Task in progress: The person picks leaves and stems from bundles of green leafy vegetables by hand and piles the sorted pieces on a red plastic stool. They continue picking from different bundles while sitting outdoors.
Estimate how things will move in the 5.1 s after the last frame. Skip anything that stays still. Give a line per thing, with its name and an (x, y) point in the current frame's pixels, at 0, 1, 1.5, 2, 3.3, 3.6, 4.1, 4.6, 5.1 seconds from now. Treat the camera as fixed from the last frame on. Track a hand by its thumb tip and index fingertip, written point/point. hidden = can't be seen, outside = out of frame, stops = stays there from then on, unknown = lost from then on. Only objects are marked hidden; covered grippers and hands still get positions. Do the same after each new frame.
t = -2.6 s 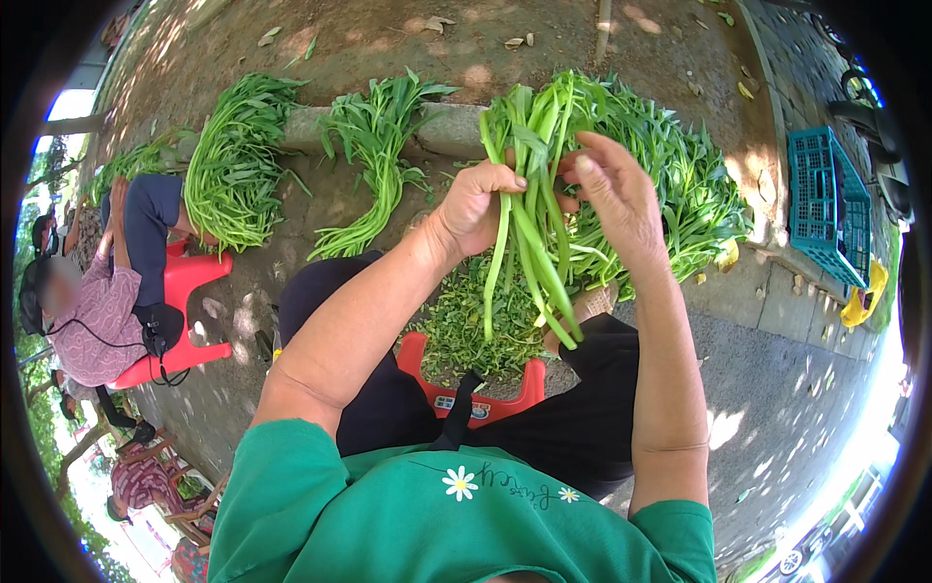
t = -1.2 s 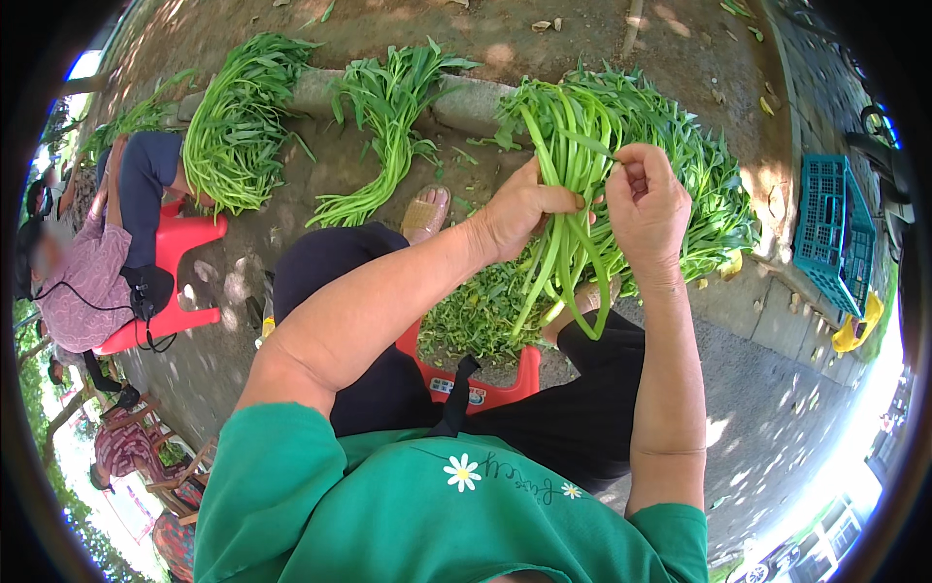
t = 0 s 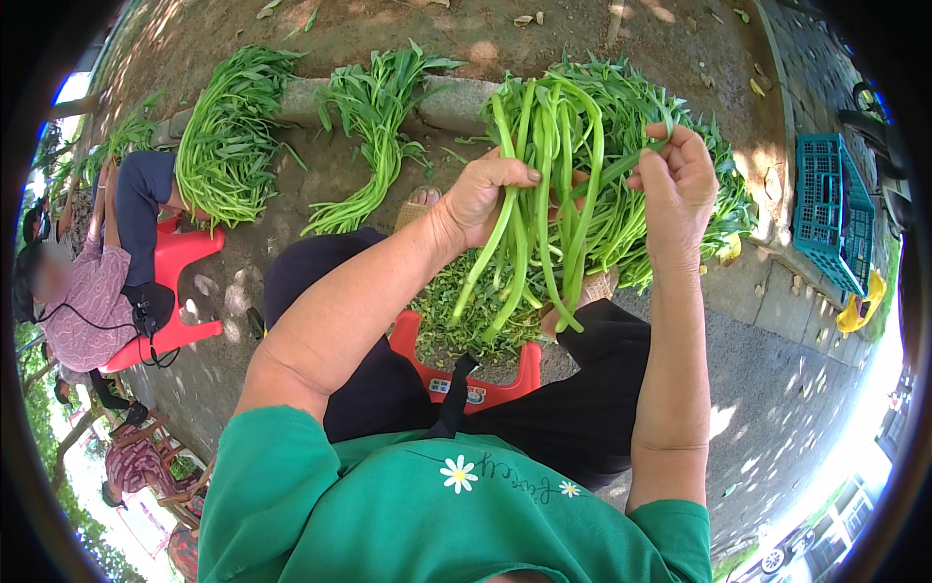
bunch of water spinach: (545, 160) (534, 149) (526, 132) (537, 117) (566, 104) (557, 98) (543, 52) (553, 57) (564, 88)
left hand: (538, 172)/(570, 148) (538, 157)/(563, 140) (540, 133)/(562, 125) (572, 126)/(565, 110) (579, 103)/(572, 122) (552, 78)/(561, 100) (580, 76)/(553, 52) (597, 108)/(563, 69) (583, 106)/(566, 109)
right hand: (648, 153)/(650, 132) (676, 150)/(674, 131) (647, 140)/(654, 120) (546, 198)/(586, 127) (613, 194)/(593, 149) (609, 201)/(585, 149) (594, 199)/(576, 136) (573, 181)/(565, 158) (581, 184)/(571, 160)

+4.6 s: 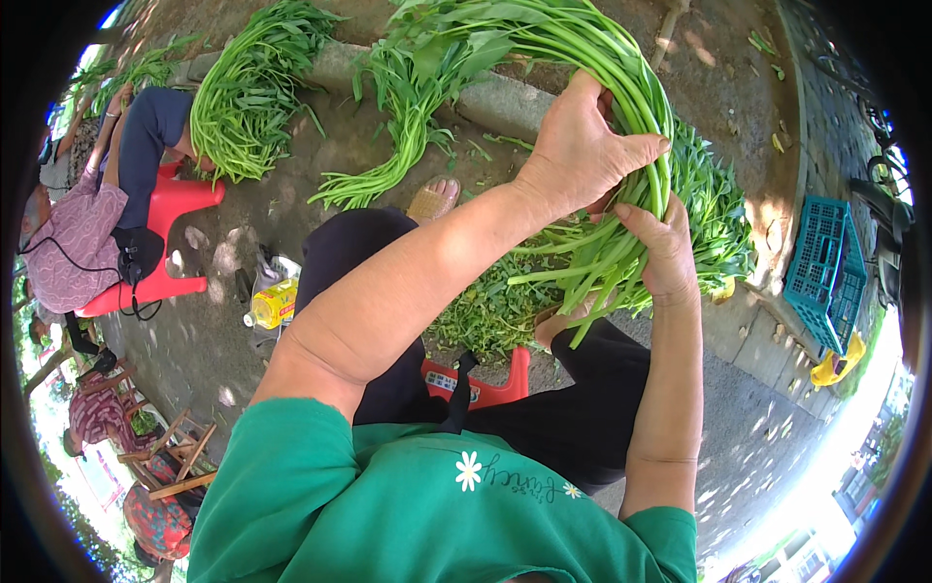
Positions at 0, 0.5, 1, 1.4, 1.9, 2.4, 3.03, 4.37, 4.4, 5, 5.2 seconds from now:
bunch of water spinach: (629, 87) (629, 118) (646, 132) (635, 138) (674, 139) (696, 141) (719, 139) (717, 139) (716, 138) (715, 136) (711, 133)
left hand: (660, 146)/(634, 100) (646, 140)/(624, 136) (619, 208)/(611, 202) (608, 189)/(612, 194) (599, 186)/(607, 211) (587, 207)/(599, 206) (594, 212)/(610, 212) (612, 211)/(627, 186) (616, 215)/(630, 191) (601, 198)/(606, 192) (593, 195)/(600, 191)
right hand: (621, 206)/(613, 181) (625, 210)/(616, 184) (636, 195)/(630, 178) (624, 203)/(622, 186) (659, 199)/(659, 182) (677, 197)/(676, 178) (701, 202)/(697, 177) stops

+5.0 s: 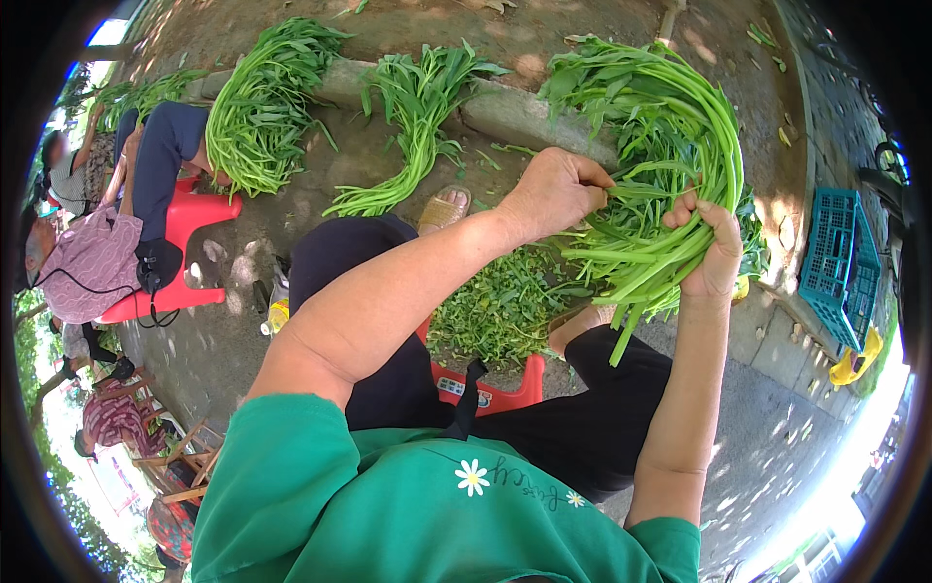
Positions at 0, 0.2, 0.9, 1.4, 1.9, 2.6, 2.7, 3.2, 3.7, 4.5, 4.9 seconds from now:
bunch of water spinach: (711, 128) (707, 126) (708, 127) (706, 133) (708, 136) (694, 129) (694, 128) (685, 130) (704, 132) stops
left hand: (602, 199)/(608, 194) (594, 196)/(601, 192) (564, 212)/(570, 196) (618, 207)/(627, 198) (600, 193)/(608, 192) (556, 261)/(555, 253) (546, 226)/(550, 218) (596, 197)/(626, 161) (573, 210)/(602, 202) (556, 194)/(570, 193) (557, 246)/(546, 233)
right hand: (702, 203)/(696, 175) (700, 203)/(694, 174) (700, 200)/(695, 171) (698, 203)/(689, 173) (697, 201)/(688, 173) (684, 197)/(676, 170) (685, 199)/(676, 170) (685, 210)/(675, 178) (700, 208)/(689, 174) stops

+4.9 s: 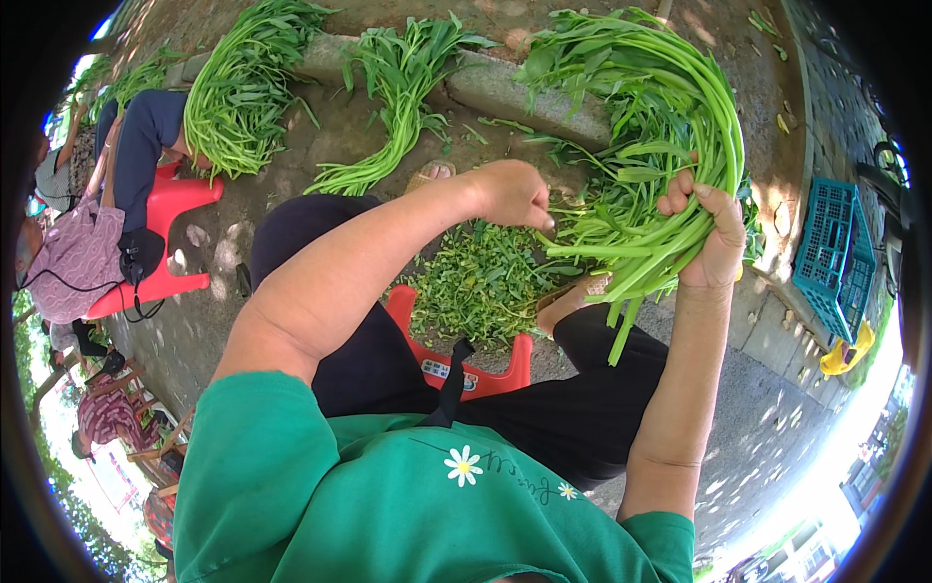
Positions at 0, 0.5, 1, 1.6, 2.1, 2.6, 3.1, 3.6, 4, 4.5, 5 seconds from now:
bunch of water spinach: (711, 109) (692, 102) (704, 104) (702, 105) (701, 104) (700, 108) (699, 107) (701, 110) stops
left hand: (545, 223)/(534, 210) (591, 176)/(609, 145) (586, 179)/(593, 173) (557, 180)/(568, 180) (567, 191)/(586, 176) (591, 176)/(608, 166) (585, 165)/(588, 168) (562, 172)/(572, 175) (553, 230)/(552, 217) (605, 190)/(612, 183) (593, 185)/(598, 190)

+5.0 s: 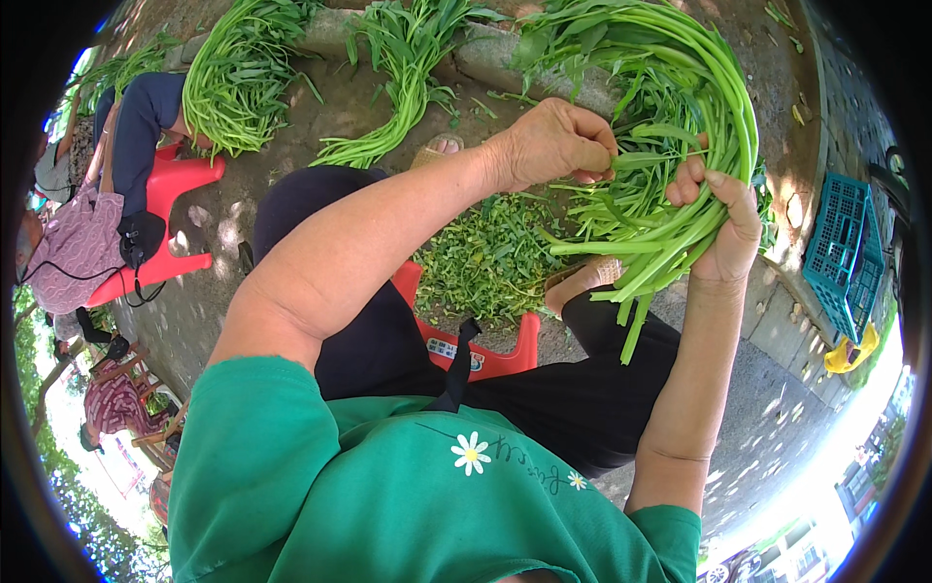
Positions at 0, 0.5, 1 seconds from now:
left hand: (610, 161)/(615, 166) (571, 205)/(560, 203) (606, 159)/(623, 142)

